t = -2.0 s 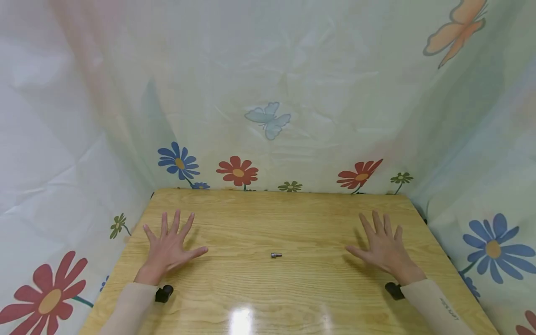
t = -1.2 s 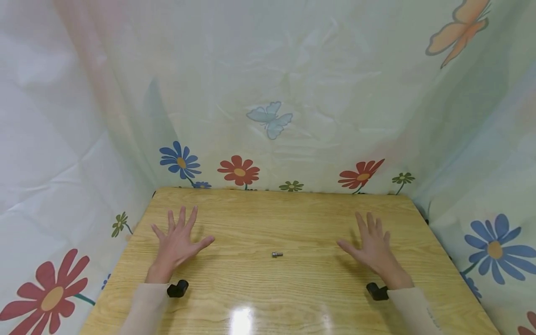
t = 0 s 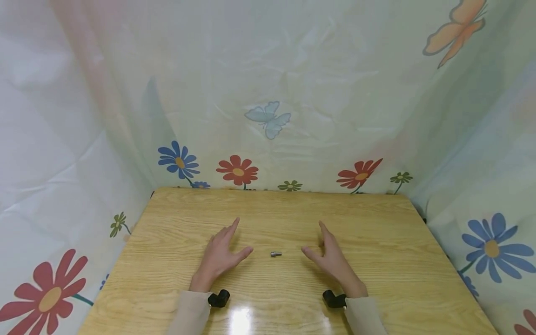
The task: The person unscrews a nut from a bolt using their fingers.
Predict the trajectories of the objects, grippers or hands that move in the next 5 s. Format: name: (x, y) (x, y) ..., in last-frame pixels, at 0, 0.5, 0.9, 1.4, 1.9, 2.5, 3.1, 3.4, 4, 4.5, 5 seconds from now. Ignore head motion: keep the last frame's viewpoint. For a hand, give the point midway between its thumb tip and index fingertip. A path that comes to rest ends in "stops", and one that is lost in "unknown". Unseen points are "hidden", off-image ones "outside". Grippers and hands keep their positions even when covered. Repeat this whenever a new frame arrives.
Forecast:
left hand: (257, 233) (270, 237) (277, 245) (281, 250) (284, 255) (285, 256) (285, 255) (287, 252) stops
right hand: (324, 234) (310, 239) (302, 243) (295, 248) (293, 252) (291, 254) (290, 255) (291, 253) (291, 250) (290, 249) (286, 251)

